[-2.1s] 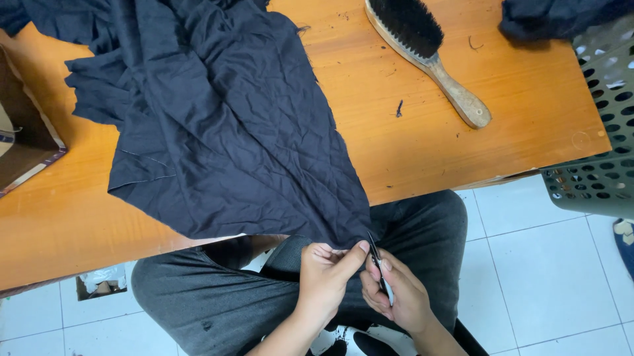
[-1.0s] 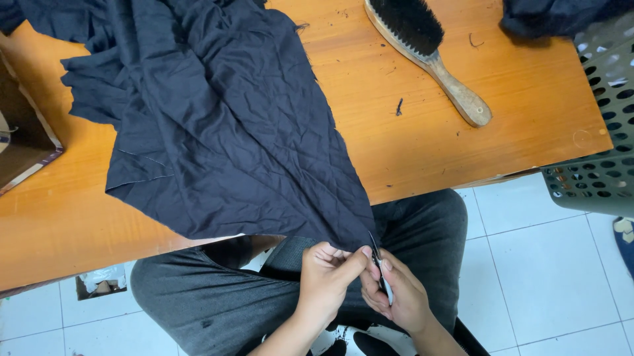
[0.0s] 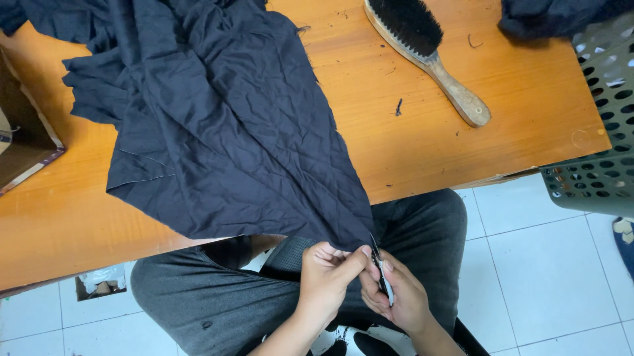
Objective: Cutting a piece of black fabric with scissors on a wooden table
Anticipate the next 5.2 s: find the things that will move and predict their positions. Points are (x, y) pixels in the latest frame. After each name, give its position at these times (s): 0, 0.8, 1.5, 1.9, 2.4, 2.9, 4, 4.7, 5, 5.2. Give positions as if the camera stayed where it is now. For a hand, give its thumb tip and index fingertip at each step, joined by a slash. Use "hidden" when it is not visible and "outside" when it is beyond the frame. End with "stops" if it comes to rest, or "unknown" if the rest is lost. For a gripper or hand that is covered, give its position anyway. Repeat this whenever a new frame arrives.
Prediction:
left hand: (370, 247)/(373, 267) (366, 242)/(357, 270) (367, 245)/(364, 266) (367, 245)/(359, 268) (371, 250)/(371, 268) (373, 254)/(375, 272) (372, 264)/(358, 286) (373, 256)/(373, 273) stops

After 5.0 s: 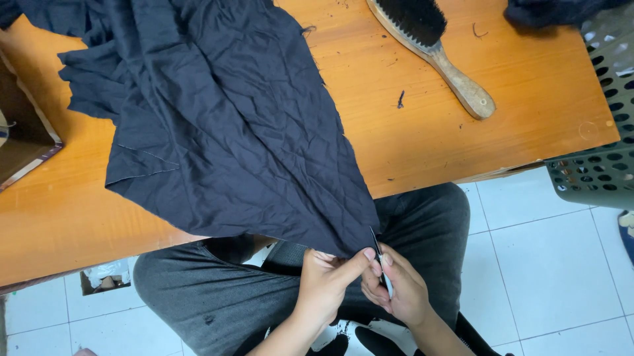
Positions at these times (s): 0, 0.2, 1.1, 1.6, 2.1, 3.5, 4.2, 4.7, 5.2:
large piece of black fabric: (234, 122) (234, 121) (235, 124) (235, 127) (235, 127) (236, 131) (237, 135) stops
left hand: (372, 249)/(374, 265) (376, 251)/(376, 269) (378, 261)/(376, 266) (377, 266)/(383, 270) (375, 265)/(374, 275) (381, 277)/(382, 284) (381, 279)/(380, 294) (379, 284)/(379, 296) (379, 285)/(378, 297)
right hand: (382, 255)/(376, 278) (381, 254)/(376, 277) (381, 255)/(373, 279) (380, 256)/(369, 280) (381, 256)/(358, 270) (380, 254)/(352, 259) (381, 252)/(351, 252) (378, 251)/(351, 265) (378, 249)/(346, 252)

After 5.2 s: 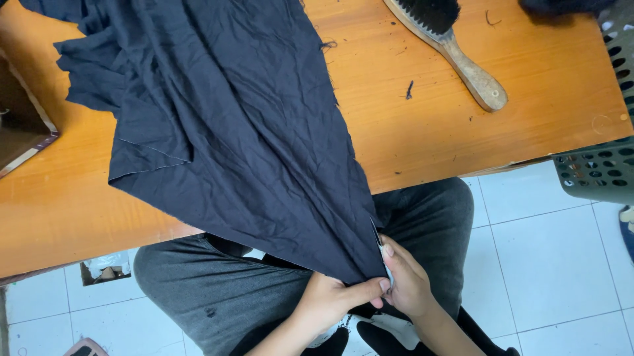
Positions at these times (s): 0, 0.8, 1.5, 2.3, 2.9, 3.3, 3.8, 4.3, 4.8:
small black and white scissors: (383, 253) (383, 252) (381, 247) (379, 245) (381, 245) (378, 245) (378, 243) (378, 241) (377, 237)
right hand: (384, 244)/(351, 246) (387, 242)/(357, 230) (384, 241)/(355, 230) (381, 236)/(350, 229) (384, 238)/(353, 224) (381, 238)/(352, 225) (382, 237)/(352, 223) (382, 234)/(351, 222) (380, 231)/(350, 221)

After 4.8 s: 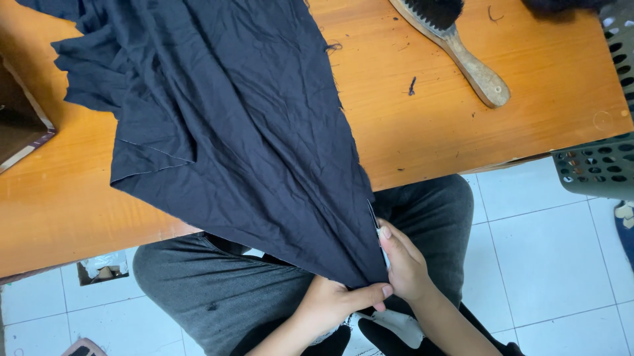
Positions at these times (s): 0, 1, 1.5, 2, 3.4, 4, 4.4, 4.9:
large piece of black fabric: (245, 131) (245, 132) (245, 133) (244, 133) (238, 123) (236, 121) (235, 121) (232, 125)
small black and white scissors: (379, 234) (377, 225) (375, 226) (381, 232) (446, 218) (393, 233) (388, 238) (370, 244)
left hand: (388, 288)/(386, 295) (390, 291)/(385, 303) (389, 293)/(385, 304) (383, 289)/(384, 286) (320, 241)/(328, 247) (345, 287)/(355, 235) (319, 232)/(319, 205) (341, 246)/(349, 222)
right hand: (382, 227)/(352, 218) (380, 216)/(349, 219) (378, 216)/(348, 222) (386, 226)/(379, 250) (406, 210)/(427, 226) (400, 230)/(381, 247) (391, 234)/(374, 250) (373, 238)/(356, 259)

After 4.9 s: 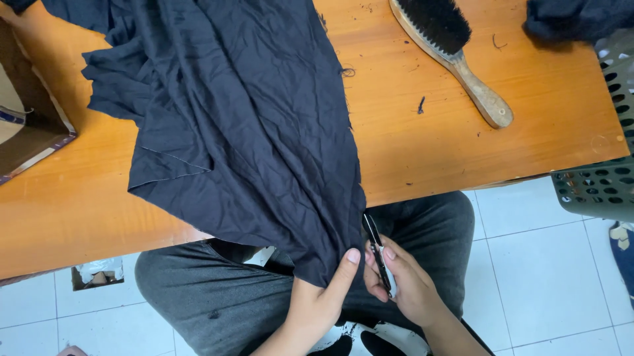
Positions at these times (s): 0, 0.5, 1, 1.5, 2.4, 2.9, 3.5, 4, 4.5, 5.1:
small black and white scissors: (379, 254) (373, 253) (368, 241) (367, 237) (369, 242) stops
left hand: (354, 254)/(360, 232) (358, 255)/(370, 276) (356, 261)/(353, 227) (357, 265)/(356, 233) (356, 269)/(367, 261) (358, 270)/(369, 272) (359, 271)/(368, 259) (360, 272)/(372, 264) (361, 273)/(371, 267) (358, 274)/(368, 260)
right hand: (382, 248)/(365, 269) (376, 248)/(358, 261) (371, 230)/(337, 218) (374, 235)/(354, 218) (375, 238)/(347, 223) (372, 257)/(367, 233) (372, 238)/(342, 235) (376, 257)/(366, 232) (368, 260)/(362, 232) (369, 263)/(369, 236)

